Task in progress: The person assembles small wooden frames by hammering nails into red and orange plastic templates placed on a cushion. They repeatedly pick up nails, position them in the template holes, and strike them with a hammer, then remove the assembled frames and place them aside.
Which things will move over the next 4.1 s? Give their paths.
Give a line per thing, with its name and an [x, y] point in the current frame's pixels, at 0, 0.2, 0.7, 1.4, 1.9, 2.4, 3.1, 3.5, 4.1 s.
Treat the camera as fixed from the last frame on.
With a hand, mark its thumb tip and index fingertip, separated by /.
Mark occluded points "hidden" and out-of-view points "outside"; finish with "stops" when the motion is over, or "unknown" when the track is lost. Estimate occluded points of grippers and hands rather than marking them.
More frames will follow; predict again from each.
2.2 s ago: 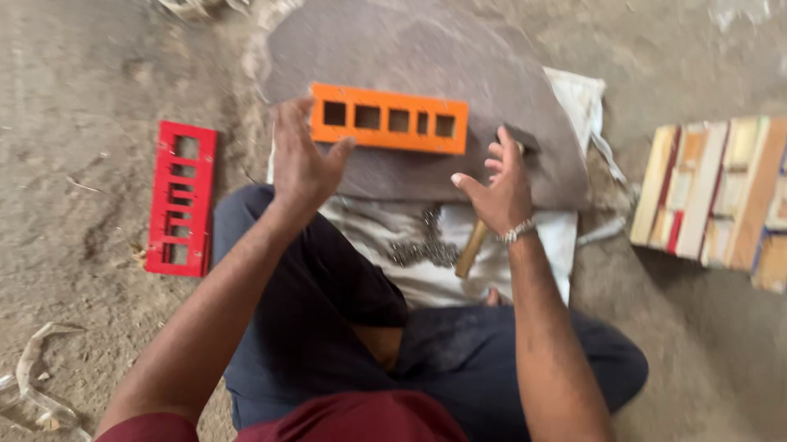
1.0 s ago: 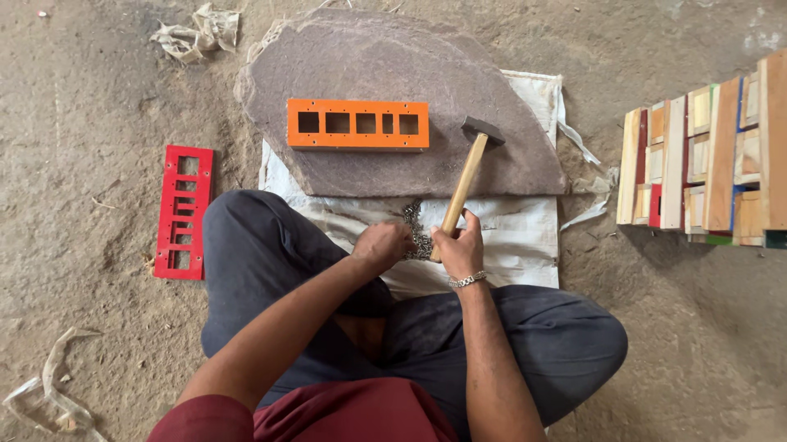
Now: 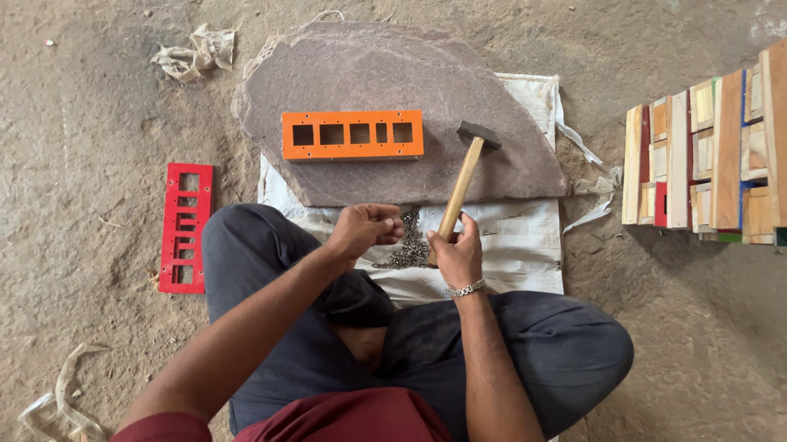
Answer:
hammer with wooden handle: [462, 184] [461, 184] [457, 183] [469, 179] [450, 160] [429, 145] [441, 142] [443, 134] [454, 127]
left hand: [390, 218]/[397, 212] [387, 193]/[393, 190] [389, 112]/[392, 108] [400, 116]/[403, 113] [402, 113]/[405, 109] [400, 114]/[399, 76] [402, 115]/[392, 74] [390, 114]/[384, 73] [387, 110]/[384, 78]
right hand: [429, 233]/[455, 212] [427, 231]/[452, 212] [422, 228]/[447, 211] [454, 205]/[449, 203] [436, 218]/[463, 189] [427, 206]/[445, 168] [433, 207]/[453, 174] [440, 202]/[468, 165] [442, 197]/[467, 165]

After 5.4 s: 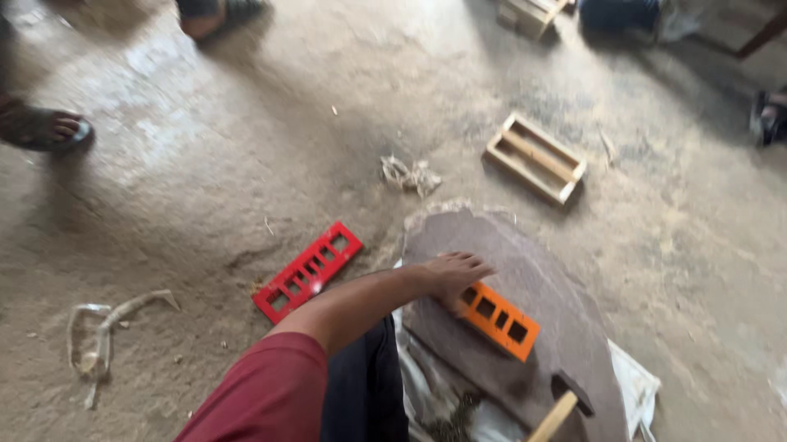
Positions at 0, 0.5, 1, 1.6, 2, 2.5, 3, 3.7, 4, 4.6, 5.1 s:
wooden frame with orange plate: [484, 313] [507, 331] [507, 331] [501, 335] [488, 324] stops
hammer with wooden handle: [555, 415] [554, 409] [554, 403] [546, 426] [536, 423] [535, 408] [535, 409] [543, 439] [544, 436] [542, 439] outside
left hand: [464, 312]/[493, 270] [452, 317]/[501, 277] [482, 306]/[470, 257] [467, 312]/[458, 302] [455, 310]/[446, 281] [433, 304]/[461, 274] [433, 309]/[469, 270] outside/[452, 433] outside/[445, 441] [465, 389]/[469, 384] [457, 285]/[464, 284]

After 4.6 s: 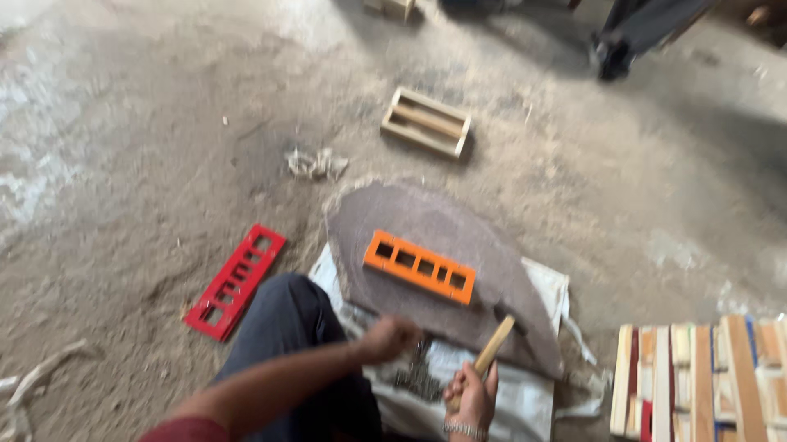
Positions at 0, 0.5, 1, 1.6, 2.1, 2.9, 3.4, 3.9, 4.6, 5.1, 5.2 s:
hammer with wooden handle: [489, 351] [491, 355] [490, 355] [462, 337] [417, 285] [417, 274] [410, 275] [559, 272] [412, 279] [483, 357] [475, 362]
left hand: [415, 334]/[417, 328] [384, 244]/[389, 242] [393, 242]/[395, 242] [400, 246]/[400, 249] [395, 239]/[400, 232] [396, 245]/[394, 220] [394, 247]/[391, 219] [381, 238]/[382, 215] [383, 237]/[381, 220] [388, 254]/[386, 225] [390, 280]/[405, 233]
right hand: [466, 363]/[491, 354] [467, 369]/[490, 356] [482, 368]/[486, 355] [436, 370]/[471, 346] [406, 328]/[429, 297] [404, 316]/[424, 284] [402, 315]/[421, 282] [450, 293]/[489, 279] [404, 319]/[421, 286] [457, 378]/[493, 359] [453, 377]/[487, 360]

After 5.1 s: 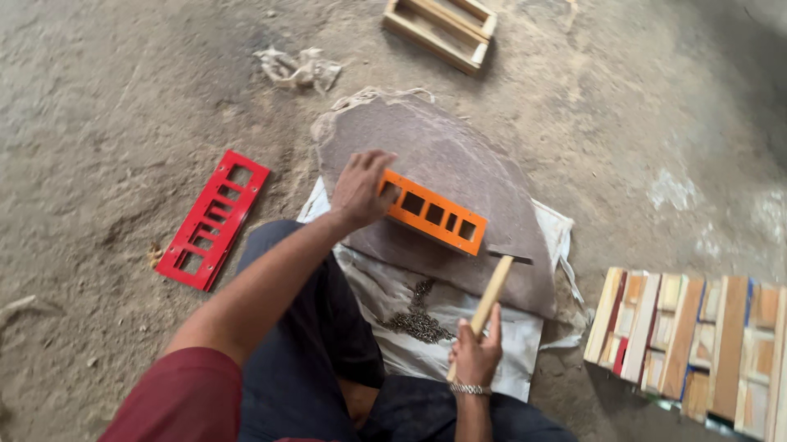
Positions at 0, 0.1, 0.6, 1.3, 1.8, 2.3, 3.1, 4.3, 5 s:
wooden frame with orange plate: [428, 210] [430, 214] [396, 180] [403, 199] [401, 205] [398, 203] [428, 200] [425, 200] [395, 218]
hammer with wooden handle: [487, 302] [478, 305] [482, 303] [482, 296] [496, 274] [466, 271] [522, 291] [497, 273] [477, 307]
left hand: [394, 192]/[393, 158] [395, 220]/[415, 168] [408, 276]/[391, 219] [406, 206]/[429, 179] [409, 236]/[421, 194] [410, 236]/[421, 193] [431, 216]/[421, 181] [436, 216]/[424, 180] [419, 238]/[430, 201]
right hand: [461, 322]/[496, 303] [456, 321]/[489, 302] [458, 316]/[488, 300] [459, 310]/[487, 294] [466, 319]/[500, 292] [445, 319]/[472, 290] [485, 344]/[526, 312] [475, 334]/[512, 295] [462, 322]/[482, 303]

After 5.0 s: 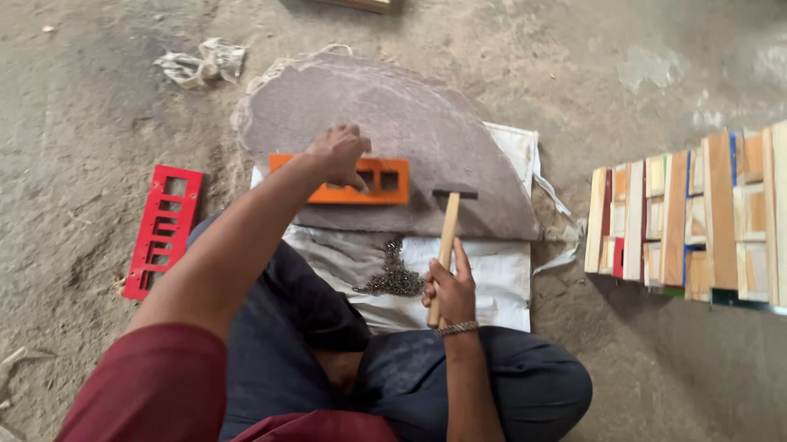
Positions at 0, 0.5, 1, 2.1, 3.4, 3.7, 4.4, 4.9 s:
hammer with wooden handle: [445, 244] [426, 239] [430, 239] [429, 235] [403, 202] [407, 198] [428, 164] [411, 178]
left hand: [368, 192]/[370, 152] [394, 292]/[395, 279] [394, 263]/[401, 260] [378, 161]/[379, 160] [378, 160]/[375, 134] [378, 159]/[372, 131] [365, 156]/[364, 127] [362, 155]/[364, 130]
right hand: [431, 263]/[452, 239] [412, 265]/[438, 234] [415, 263]/[440, 233] [412, 260]/[438, 233] [396, 248]/[413, 213] [401, 245]/[418, 211] [417, 229]/[447, 194] [404, 227]/[427, 200]

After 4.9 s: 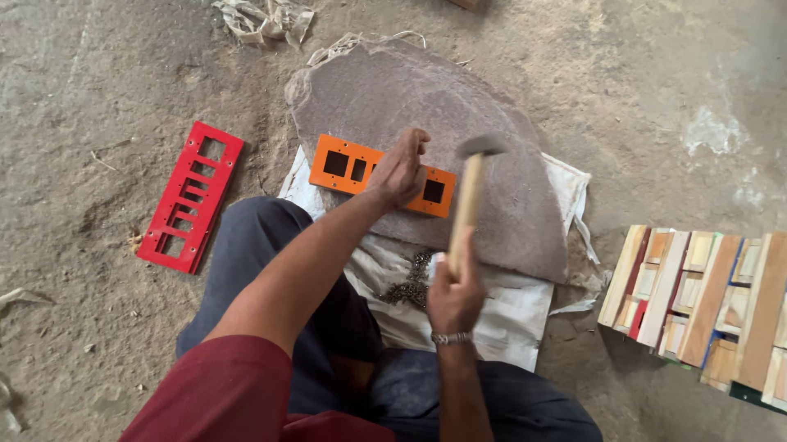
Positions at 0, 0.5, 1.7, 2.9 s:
hammer with wooden handle: [467, 206] [477, 237] [500, 283] [498, 281]
left hand: [415, 164]/[424, 139] [416, 163]/[423, 140] [415, 302]/[420, 288] [417, 233]/[422, 229]
right hand: [448, 256]/[478, 233] [447, 280]/[481, 253] [484, 290]/[504, 278] [483, 288]/[504, 274]

